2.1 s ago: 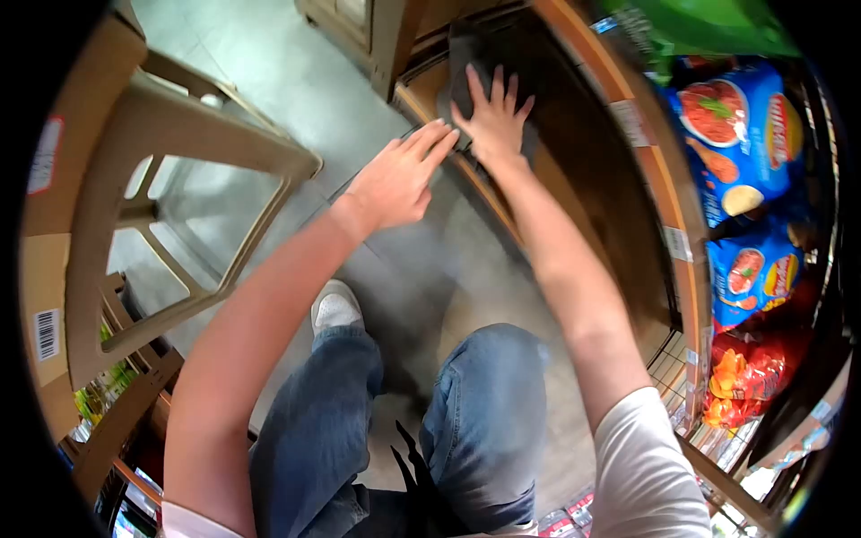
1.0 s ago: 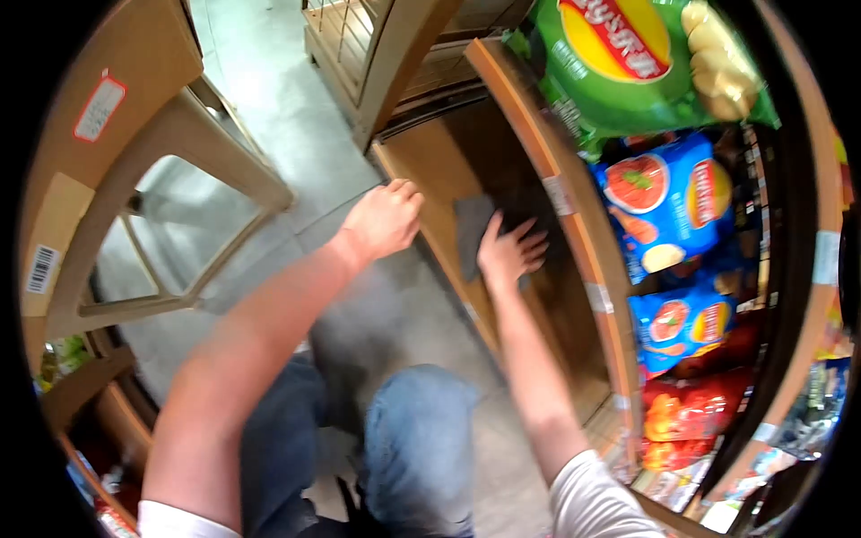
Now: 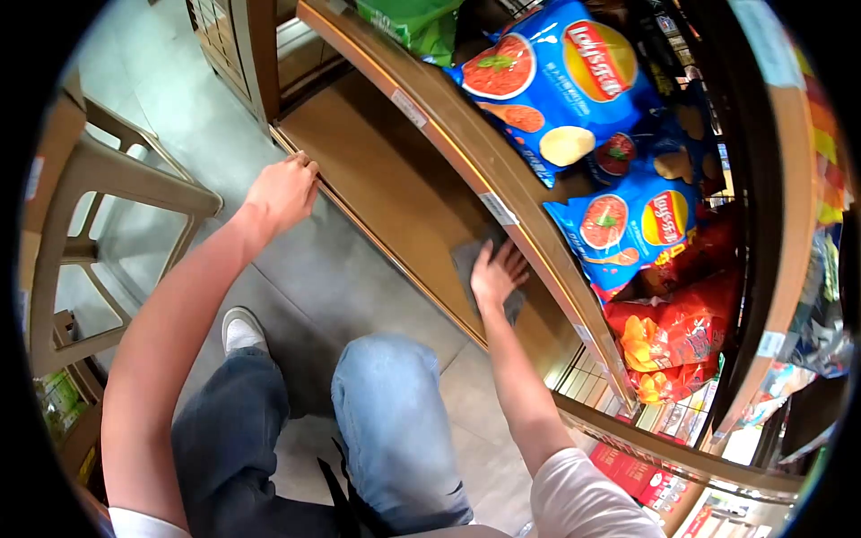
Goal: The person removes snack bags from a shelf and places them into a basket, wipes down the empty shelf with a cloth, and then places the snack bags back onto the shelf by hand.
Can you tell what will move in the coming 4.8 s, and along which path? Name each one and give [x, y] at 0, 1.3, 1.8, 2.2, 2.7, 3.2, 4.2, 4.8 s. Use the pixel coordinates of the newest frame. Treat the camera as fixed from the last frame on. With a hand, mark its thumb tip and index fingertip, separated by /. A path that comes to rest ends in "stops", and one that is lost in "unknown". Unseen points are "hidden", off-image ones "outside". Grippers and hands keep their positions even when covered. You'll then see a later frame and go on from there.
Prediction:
dark gray cloth: [482, 273] [414, 234] [500, 293] [507, 265] [536, 343] [562, 350] [557, 362] [552, 376]
left hand: [310, 176]/[309, 167] [432, 236]/[441, 199] [477, 301]/[514, 301] [512, 275]/[534, 250] [527, 353]/[551, 355] [563, 375]/[573, 359] [542, 389]/[549, 388] [553, 404]/[541, 403]
right hand: [487, 244]/[513, 236] [505, 339]/[532, 329] [516, 338]/[548, 336] [516, 352]/[545, 351] [518, 367]/[543, 373] [514, 362]/[536, 369] [517, 363]/[541, 378] [540, 406]/[538, 395]

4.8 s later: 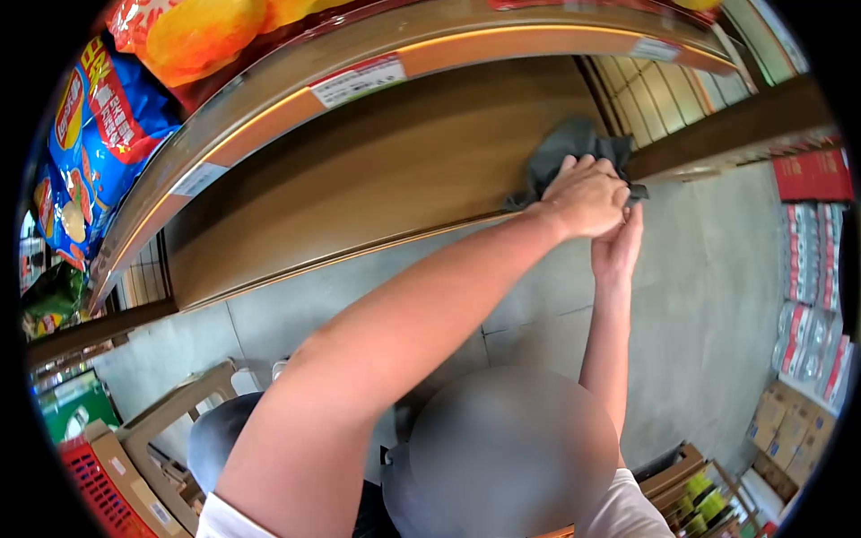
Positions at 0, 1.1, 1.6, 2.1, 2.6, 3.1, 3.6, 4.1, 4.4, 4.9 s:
dark gray cloth: [576, 156] [413, 184] [367, 190] [415, 204] [285, 252] [187, 295] [182, 297] [127, 334] [184, 342] [222, 316]
left hand: [624, 192]/[614, 205] [442, 197]/[438, 189] [396, 204]/[393, 194] [440, 216]/[439, 207] [312, 257]/[313, 248] [188, 292]/[188, 290] [183, 299]/[184, 295] [132, 357]/[131, 344] [183, 339]/[183, 338] [199, 314]/[201, 314]
right hand: [635, 202]/[618, 189] [614, 199]/[598, 218] [559, 183]/[548, 189] [567, 197]/[550, 197] [406, 221]/[469, 162] [338, 296]/[327, 249] [341, 305]/[317, 257] [237, 315]/[224, 275] [253, 300]/[251, 282] [299, 275]/[308, 252]

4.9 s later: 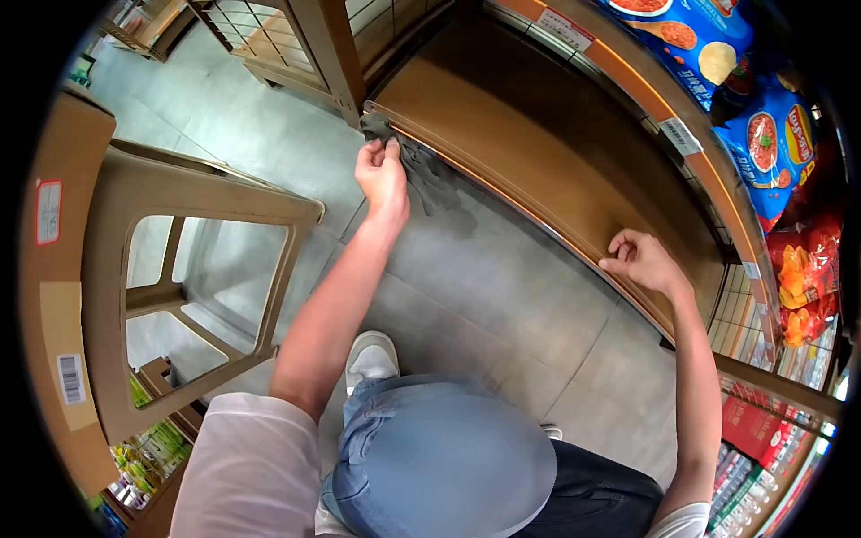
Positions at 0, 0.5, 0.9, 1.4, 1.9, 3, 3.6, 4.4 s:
dark gray cloth: [417, 172] [487, 218] [540, 254] [561, 274] [607, 307] [666, 359] [677, 380] [773, 372]
left hand: [392, 138]/[386, 139] [469, 187]/[456, 185] [534, 232]/[530, 216] [560, 258]/[547, 250] [611, 290]/[595, 275] [671, 343]/[661, 337] [678, 376]/[668, 375] [765, 359]/[769, 348]
right hand: [604, 264]/[616, 256] [613, 272]/[632, 275] [610, 272]/[635, 284] [611, 283]/[623, 277] [652, 327]/[674, 312] [697, 374]/[705, 342] [696, 368]/[703, 339] [789, 385]/[784, 356]

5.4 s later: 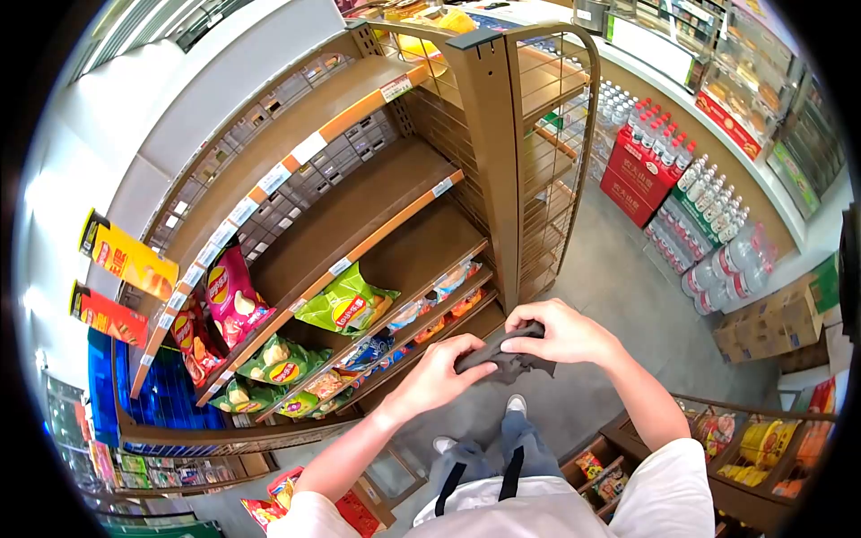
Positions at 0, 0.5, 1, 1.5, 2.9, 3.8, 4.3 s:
dark gray cloth: [509, 355] [457, 297] [488, 43] [488, 34] hidden hidden hidden
red and yellow Ridge chip bag: [264, 514] [264, 514] [264, 514] [264, 514] [264, 514] outside outside
left hand: [490, 373]/[485, 354] [386, 295]/[384, 279] outside [489, 56]/[481, 23] outside outside outside
right hand: [508, 347]/[513, 336] [502, 266]/[510, 236] outside [522, 59]/[506, 21] [342, 511]/[346, 501] [300, 535]/[301, 526] outside

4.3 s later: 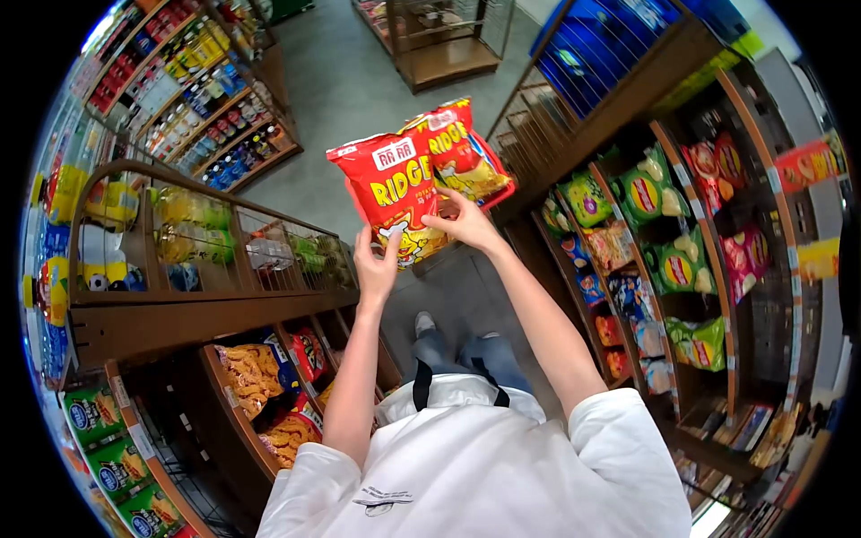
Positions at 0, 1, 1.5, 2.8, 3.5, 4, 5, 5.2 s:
red and yellow Ridge chip bag: [394, 195] [556, 295] [530, 267] [543, 245] [553, 236] [549, 234] hidden hidden
left hand: [397, 232]/[384, 223] [544, 306]/[546, 284] [521, 262]/[528, 249] [545, 242]/[545, 231] [560, 232]/[563, 226] [539, 231]/[540, 226] [509, 302]/[504, 311] [493, 315]/[493, 319]
right hand: [423, 220]/[433, 191] [546, 309]/[562, 292] [536, 265]/[544, 258] [545, 249]/[548, 245] [565, 232]/[567, 228] [557, 246]/[558, 244] [541, 295]/[539, 305] [556, 304]/[550, 315]

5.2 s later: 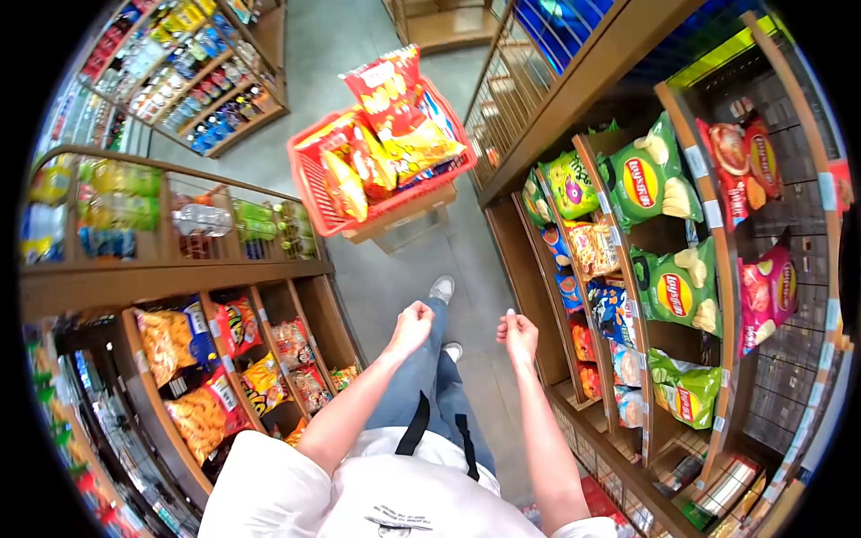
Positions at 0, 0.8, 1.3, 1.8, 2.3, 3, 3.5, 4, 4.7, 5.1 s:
red and yellow Ridge chip bag: [400, 110] [400, 110] [396, 111] [400, 110] [481, 146] [536, 342] [512, 331] [500, 280] [503, 243] [519, 230]
left hand: [428, 312]/[430, 316] [364, 172]/[373, 177] [388, 137]/[373, 139] [395, 141]/[373, 130] [448, 187]/[456, 152] [492, 363]/[516, 326] [491, 345]/[504, 328] [494, 275]/[501, 254] [499, 233]/[509, 220] [502, 232]/[509, 216]
right hand: [509, 309]/[501, 321] [433, 153]/[449, 155] [392, 118]/[423, 96] [395, 117]/[414, 106] [488, 155]/[504, 148] [520, 362]/[541, 343] [500, 352]/[516, 342] [507, 290]/[516, 275] [502, 249]/[517, 241] [512, 239]/[520, 234]

